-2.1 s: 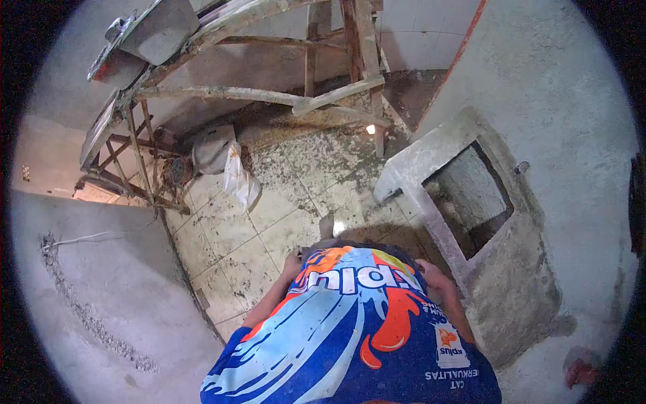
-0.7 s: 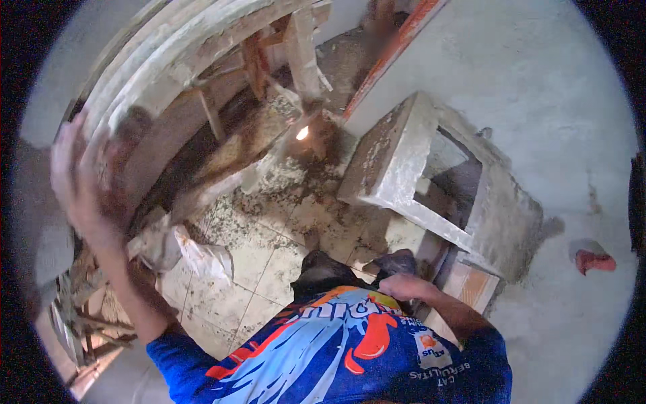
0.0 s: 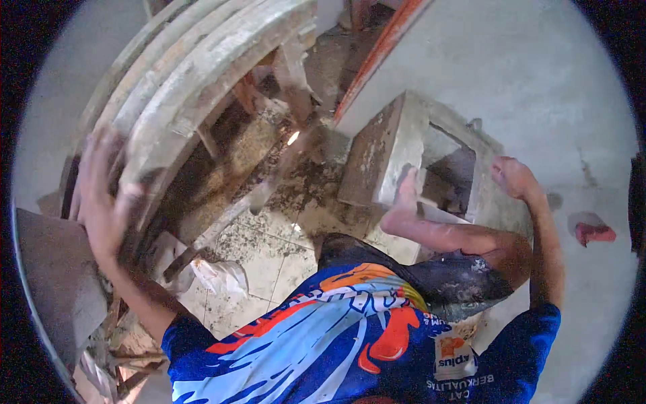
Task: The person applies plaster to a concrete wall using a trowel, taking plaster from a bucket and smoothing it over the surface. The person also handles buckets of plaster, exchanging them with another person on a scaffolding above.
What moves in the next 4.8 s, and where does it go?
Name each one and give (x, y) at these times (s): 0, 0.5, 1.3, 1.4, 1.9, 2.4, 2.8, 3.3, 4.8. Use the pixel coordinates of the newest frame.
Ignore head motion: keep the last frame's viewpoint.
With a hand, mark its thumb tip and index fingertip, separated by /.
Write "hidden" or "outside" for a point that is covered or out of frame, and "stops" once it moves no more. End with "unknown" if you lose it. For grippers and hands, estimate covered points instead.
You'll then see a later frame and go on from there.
left hand: (141, 179)/(115, 132) (152, 184)/(121, 139) (168, 196)/(148, 151) (171, 197)/(151, 150) (181, 171)/(151, 156) (128, 91)/(148, 104) unknown
right hand: (495, 169)/(497, 163) (232, 0)/outside (212, 36)/(192, 21) (214, 36)/(193, 20) outside unknown

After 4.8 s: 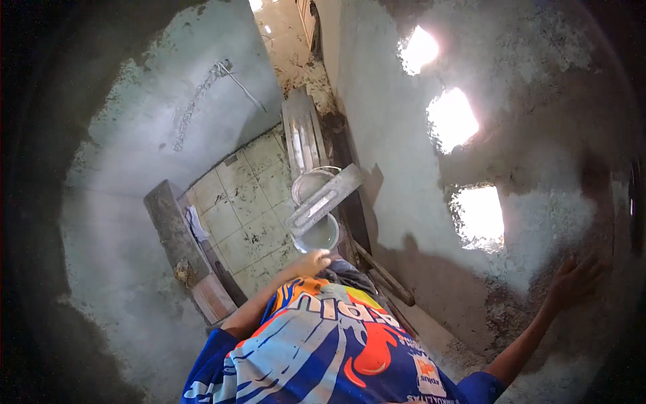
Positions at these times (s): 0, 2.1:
left hand: (330, 263)/(329, 254) (302, 119)/(302, 121)

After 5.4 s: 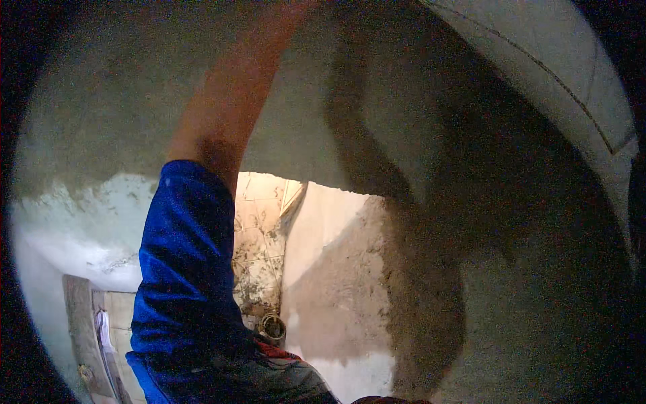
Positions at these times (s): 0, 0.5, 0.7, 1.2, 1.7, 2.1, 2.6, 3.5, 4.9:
left hand: outside outside (384, 5)/outside outside outside (417, 16)/outside outside outside (257, 164)/(257, 145)

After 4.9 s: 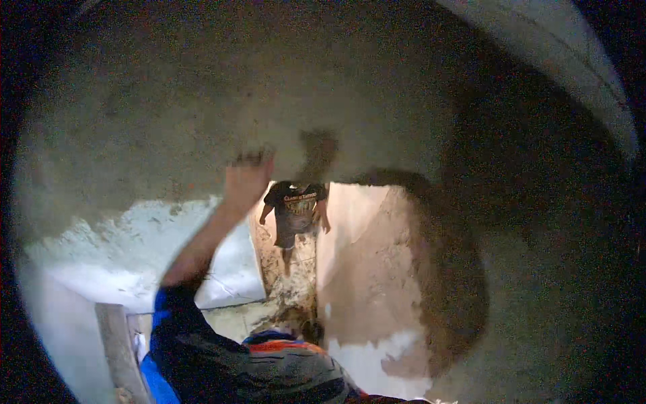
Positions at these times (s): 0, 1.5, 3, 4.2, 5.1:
pinkish bucket full of plaster: hidden (322, 331) (308, 311) (308, 392) (296, 385)
left hand: (269, 169)/(266, 151) (250, 336)/(248, 334) (295, 309)/(293, 313) (293, 378)/(288, 375) (275, 367)/(270, 362)
right hand: (426, 387)/(437, 377) outside outside outside outside

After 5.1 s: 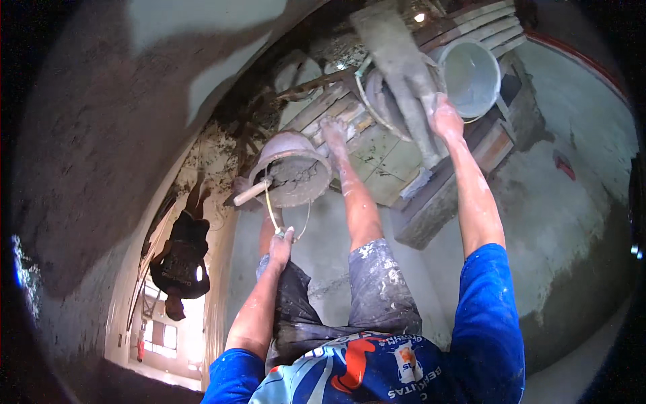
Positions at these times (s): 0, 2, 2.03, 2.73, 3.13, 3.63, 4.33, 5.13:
white plastic water bucket: (467, 80) (467, 80) (467, 80) (467, 80) (467, 80) (467, 80) (464, 77) (510, 79)
metal trowel with wooden handle: (264, 186) (285, 188) (286, 190) (315, 140) (302, 188) (480, 141) (480, 129) (563, 107)
long wooden plastering float: (404, 76) (415, 82) stops
left hand: (291, 229)/(291, 236) (286, 278)/(278, 270) (287, 277)/(280, 269) (284, 273)/(274, 264) (279, 237)/(280, 233) (267, 250)/(269, 248) (259, 259)/(261, 257) (237, 295)/(238, 291)
right hand: (430, 109)/(441, 100) (286, 184)/(285, 188) (290, 190)/(289, 194) (321, 174)/(327, 164) (314, 219)/(310, 214) (470, 135)/(467, 136) (463, 116)/(463, 117) (536, 93)/(536, 93)

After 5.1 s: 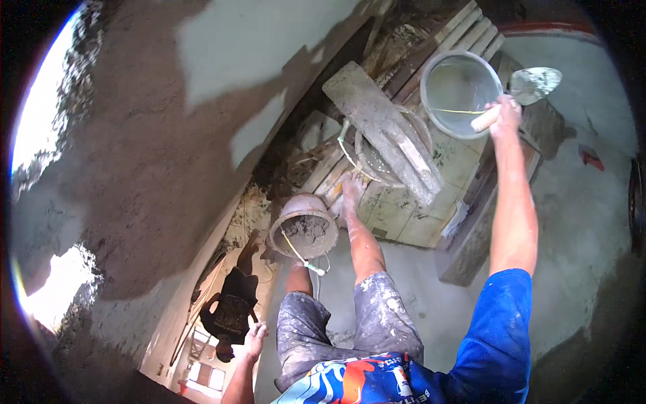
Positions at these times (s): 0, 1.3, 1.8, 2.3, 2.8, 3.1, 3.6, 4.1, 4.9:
white plastic water bucket: (461, 94) (222, 343) (229, 335) (230, 329) (241, 322) (245, 321) (248, 344) (366, 284) (438, 87)
metal trowel with wooden handle: (523, 93) (237, 324) (245, 312) (246, 304) (246, 302) (249, 299) (236, 332) (553, 226) (474, 53)
left hand: (263, 328)/(265, 325) (237, 333)/(240, 333) (255, 327)/(259, 328) (258, 323)/(260, 327) (261, 321)/(264, 325) (263, 322)/(266, 326) (238, 334)/(250, 332) (276, 330)/(282, 332) (295, 325)/(293, 326)
right hand: (494, 93)/(495, 94) (258, 365)/(258, 358) (261, 349)/(262, 340) (265, 342)/(265, 333) (265, 337)/(266, 327) (269, 336)/(270, 327) (268, 381)/(263, 368) (507, 287)/(520, 256) (467, 78)/(470, 74)

